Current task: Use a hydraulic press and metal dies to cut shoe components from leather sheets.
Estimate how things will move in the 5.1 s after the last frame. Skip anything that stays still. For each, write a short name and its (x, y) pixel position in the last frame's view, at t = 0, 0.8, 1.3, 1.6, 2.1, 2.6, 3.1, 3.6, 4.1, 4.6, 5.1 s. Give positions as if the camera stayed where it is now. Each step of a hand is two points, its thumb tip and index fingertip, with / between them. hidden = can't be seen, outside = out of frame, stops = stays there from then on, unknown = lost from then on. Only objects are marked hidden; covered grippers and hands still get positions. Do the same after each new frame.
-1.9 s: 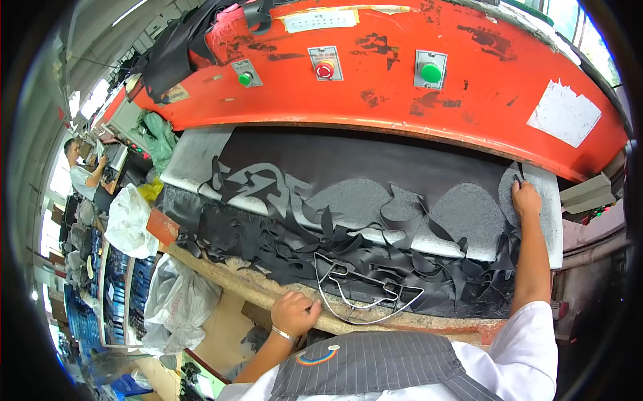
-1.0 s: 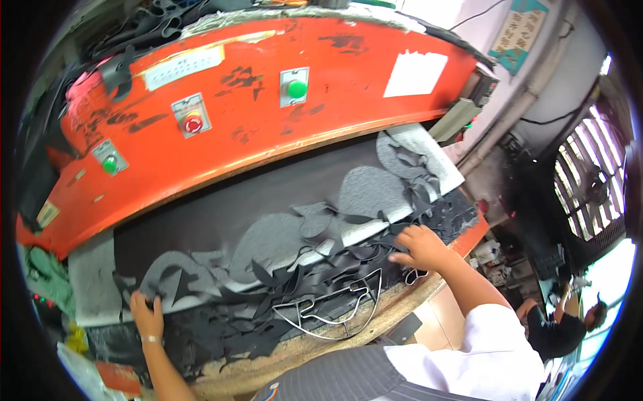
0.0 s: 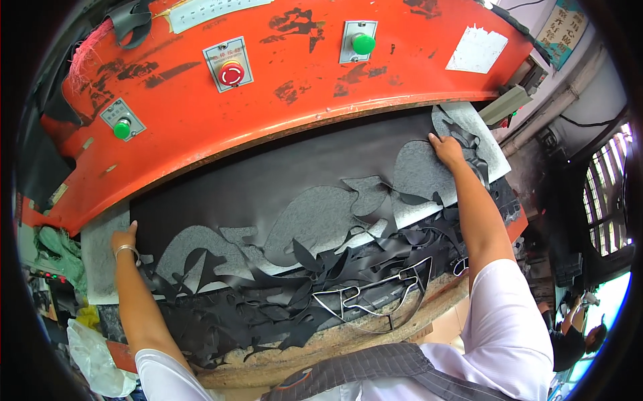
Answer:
curved metal cutting die: (377, 297) (377, 297) (377, 297) (377, 297) (377, 297) (377, 297) (377, 297) (377, 297) (365, 284) (369, 295) (296, 300)
large black leather sheet: (281, 180) (290, 196) (292, 198) (284, 202) (257, 213) stops
black leather offcut: hidden (114, 244) (114, 244) (121, 244) (59, 267) hidden (51, 77) (68, 60) (59, 57) hidden hidden
left hand: (134, 222)/(123, 236) (152, 267)/(145, 276) (135, 293)/(119, 283) (126, 262)/(109, 237) (56, 274)/(64, 287) unknown
right hand: (430, 135)/(438, 142) (458, 159)/(465, 169) (498, 179)/(502, 172) (481, 222)/(489, 205) (359, 311)/(371, 293) (338, 314)/(353, 298) (335, 317)/(358, 292) (325, 323)/(353, 295) (327, 306)/(348, 274) (369, 336)/(384, 308) (324, 364)/(339, 312)

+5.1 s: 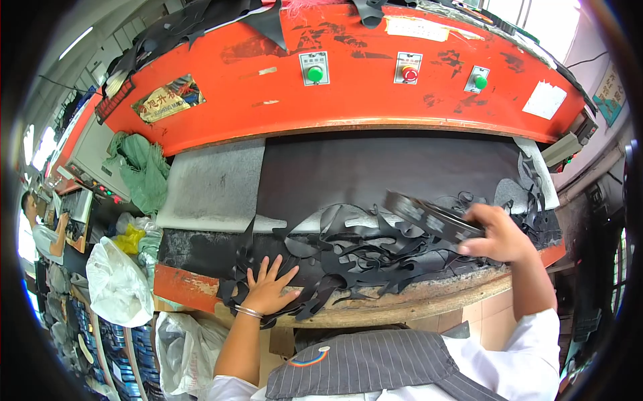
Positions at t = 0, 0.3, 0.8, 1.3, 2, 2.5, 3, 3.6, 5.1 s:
curved metal cutting die: (434, 219) (320, 183) (311, 174) (306, 175) (307, 178) (304, 180) hidden hidden (342, 169)
sliding press table with grey cutting board: (357, 223) (357, 223) (357, 223) (357, 223) (357, 223) (357, 223) (357, 223) (345, 234) (354, 225)
left hand: (299, 296)/(296, 270) (304, 297)/(301, 271) (260, 281)/(276, 251) (270, 176)/(255, 152) (263, 174)/(254, 153) (257, 179)/(247, 163) (322, 163)/(310, 173) (306, 316)/(297, 313) (291, 188)/(285, 172)
right hand: (459, 254)/(466, 224) (310, 217)/(325, 192) (327, 233)/(339, 203) (330, 196)/(340, 166) (330, 204)/(342, 186) (344, 208)/(361, 172) (545, 131)/(562, 134) (377, 326)/(382, 309) (370, 160)/(373, 159)

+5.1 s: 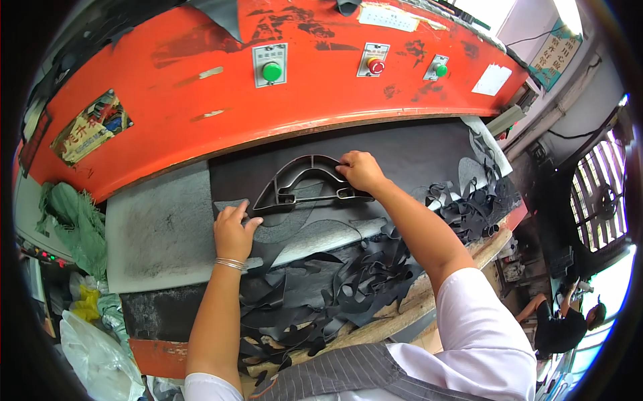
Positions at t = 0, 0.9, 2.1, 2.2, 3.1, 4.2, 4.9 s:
curved metal cutting die: (311, 185) (308, 183) hidden hidden (310, 210) (444, 245) (415, 189)
sliding press table with grey cutting board: (321, 241) (321, 241) (321, 241) (343, 233) (336, 236) stops
left hand: (259, 221)/(247, 203) (251, 219)/(248, 216) (387, 327)/(377, 326) (390, 338)/(382, 337) (385, 347)/(381, 344) (442, 255)/(437, 249) (386, 277)/(361, 270)
right hand: (338, 168)/(341, 165) (351, 205)/(353, 173) (426, 281)/(429, 256) (417, 331)/(412, 315) (339, 225)/(348, 183) (458, 313)/(450, 254) (432, 217)/(416, 198)

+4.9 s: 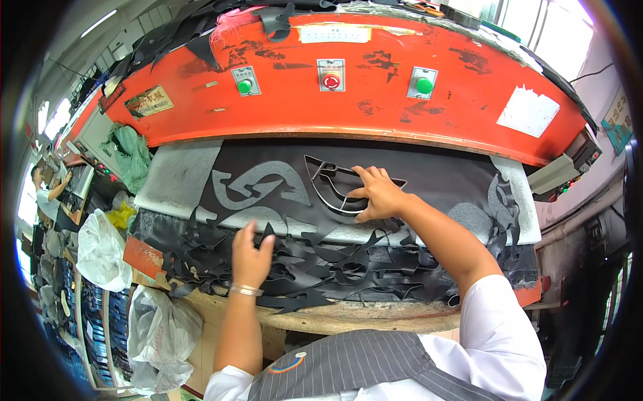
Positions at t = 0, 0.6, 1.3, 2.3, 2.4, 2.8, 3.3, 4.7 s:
curved metal cutting die: (347, 186) (342, 184) (342, 187) hidden hidden hidden (332, 196) (367, 166)
sliding press table with grey cutting board: (337, 236) (337, 236) (337, 236) (337, 236) (337, 236) (334, 210) (328, 217) (346, 216)
left hand: (270, 240)/(254, 222) (312, 210)/(309, 201) (311, 210)/(307, 200) (242, 206)/(239, 213) (219, 167)/(217, 177) (310, 317)/(306, 300) (311, 320)/(306, 302) (319, 177)/(319, 170)
right hand: (360, 222)/(349, 197) (359, 215)/(369, 192) (357, 217)/(368, 200) (421, 201)/(423, 203) (444, 165)/(442, 172) (356, 324)/(359, 307) (363, 321)/(366, 307) (396, 164)/(401, 158)

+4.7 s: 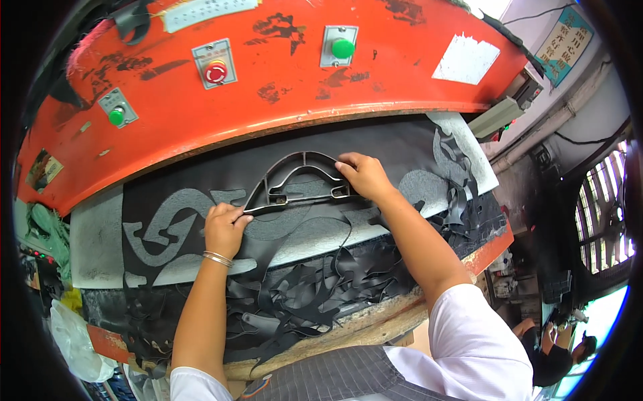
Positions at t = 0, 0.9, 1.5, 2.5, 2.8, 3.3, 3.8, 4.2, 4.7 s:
curved metal cutting die: (301, 183) (310, 181) hidden hidden (321, 194) (317, 177) (352, 228) (437, 166) (396, 160)
sliding press table with grey cutting board: (296, 246) (296, 246) (296, 246) (297, 229) (305, 238) stops
left hand: (248, 218)/(244, 209) (250, 213)/(245, 208) (123, 226)/(134, 227) (309, 357)/(299, 354) (299, 354)/(290, 351) (275, 166)/(269, 153) (272, 259)/(280, 234) (407, 255)/(397, 235) (375, 205)/(364, 189)
right hand: (337, 171)/(341, 159) (359, 203)/(359, 172) (391, 165)/(407, 138) (406, 294)/(420, 269) (300, 272)/(299, 250) (292, 263)/(295, 235) (330, 264)/(320, 235) (430, 231)/(420, 194) (396, 194)/(390, 172)

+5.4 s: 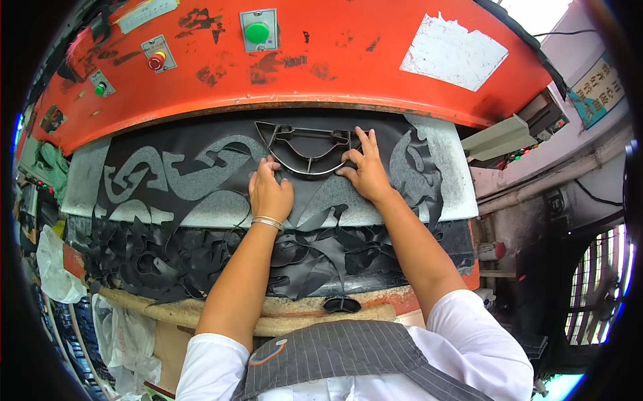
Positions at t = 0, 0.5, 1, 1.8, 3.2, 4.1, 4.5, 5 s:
curved metal cutting die: (307, 148) (301, 152) hidden hidden (252, 266) (258, 249) stops
sliding press table with grey cutting board: (266, 221) (266, 221) (266, 221) (255, 206) (266, 213) stops
curved cut leather pieces: hidden hidden hidden hidden hidden (216, 269) (255, 301) (256, 319)
left hand: (284, 181)/(276, 166) (271, 180)/(256, 159) (88, 154)/(71, 150) (261, 319)/(258, 316) (230, 285)/(246, 264) (204, 246)/(224, 271) (229, 255)/(245, 271) (214, 293)/(231, 305)
right hand: (340, 173)/(345, 160) (339, 178)/(348, 151) (242, 115)/(264, 96) (288, 325)/(286, 313) (277, 336)/(275, 307) (305, 229)/(295, 216) (271, 241)/(277, 208) (300, 267)/(290, 222)

